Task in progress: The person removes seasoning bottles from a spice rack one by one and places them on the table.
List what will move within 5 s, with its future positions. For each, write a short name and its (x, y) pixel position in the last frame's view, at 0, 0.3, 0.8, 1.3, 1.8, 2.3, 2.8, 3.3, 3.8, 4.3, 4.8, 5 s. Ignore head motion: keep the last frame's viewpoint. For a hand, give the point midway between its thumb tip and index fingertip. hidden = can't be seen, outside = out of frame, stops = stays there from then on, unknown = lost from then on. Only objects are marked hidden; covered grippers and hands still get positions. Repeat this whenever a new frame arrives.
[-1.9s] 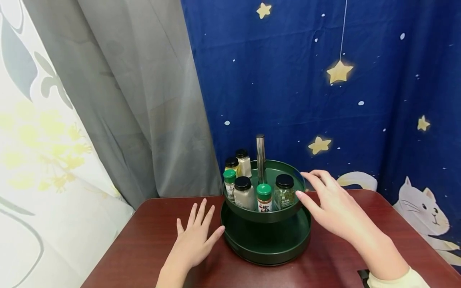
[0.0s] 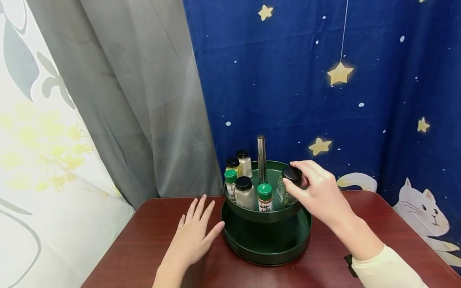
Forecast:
black-lidded jar of green herbs: (290, 186) (296, 186) (307, 207) (323, 236) (330, 259) (337, 270) (341, 272) (341, 272) (341, 278) stops
right hand: (284, 174) (291, 173) (300, 191) (313, 223) (321, 250) (329, 259) (333, 263) (333, 265) (304, 227) (279, 196) (260, 188) (259, 188)

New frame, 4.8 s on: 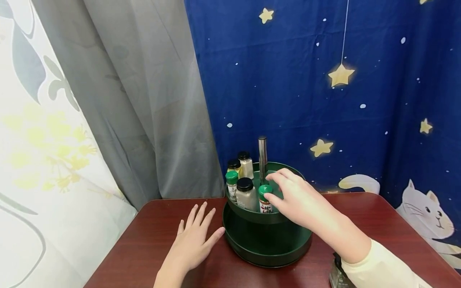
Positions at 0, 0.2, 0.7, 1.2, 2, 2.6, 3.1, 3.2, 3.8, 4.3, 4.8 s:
green-capped bottle with red and white label: (265, 201) (265, 201) (265, 200) (266, 200) (272, 191) (280, 202) (291, 238) (293, 244) (306, 271) (310, 276) (310, 277)
right hand: (261, 189) (260, 189) (257, 193) (257, 193) (266, 183) (273, 194) (281, 226) (283, 234) (298, 265) (300, 273) (300, 273)

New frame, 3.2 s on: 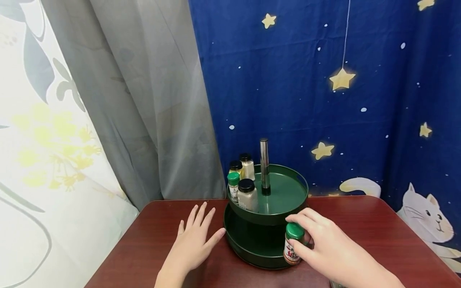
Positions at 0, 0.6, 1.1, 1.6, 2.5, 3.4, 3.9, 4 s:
green-capped bottle with red and white label: (293, 244) (307, 271) (310, 276) stops
right hand: (283, 234) (298, 265) (300, 273) (300, 274) (300, 275) (302, 276) (297, 270) (294, 267)

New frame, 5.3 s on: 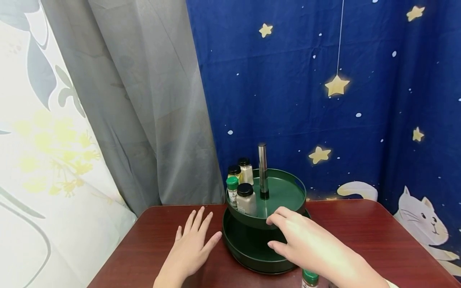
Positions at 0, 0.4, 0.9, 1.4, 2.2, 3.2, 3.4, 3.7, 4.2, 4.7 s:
black-lidded jar of white seasoning: (246, 201) (246, 201) (246, 201) (246, 202) (246, 202) (249, 197) (250, 195) (252, 191) (259, 204) (272, 233)
right hand: (264, 238) (252, 211) (245, 193) (237, 191) (237, 193) (239, 185) (240, 180) (244, 175) (251, 189) (262, 216)

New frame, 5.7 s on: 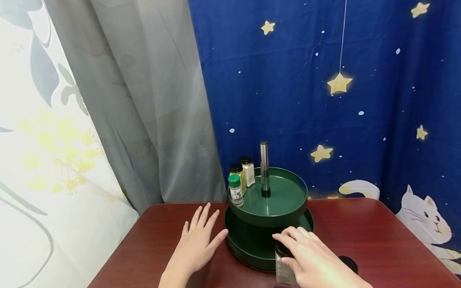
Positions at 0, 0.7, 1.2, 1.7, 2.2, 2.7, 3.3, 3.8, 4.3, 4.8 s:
black-lidded jar of white seasoning: (285, 265) (283, 275) stops
right hand: (273, 253) (272, 267) (271, 272) (272, 272) (272, 274) (272, 274) (270, 274) (268, 270) (266, 259) (259, 229)

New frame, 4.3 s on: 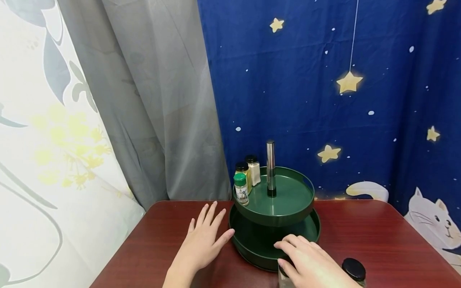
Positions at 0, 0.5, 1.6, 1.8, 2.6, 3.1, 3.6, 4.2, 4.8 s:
green-capped bottle with white and green label: (241, 189) (241, 189) (241, 191) (245, 192) (249, 191) (250, 185) (249, 186) (256, 238) (260, 261)
right hand: (272, 259) (265, 229) (232, 183) (235, 183) (239, 182) (241, 176) (240, 178) (247, 229) (250, 257)

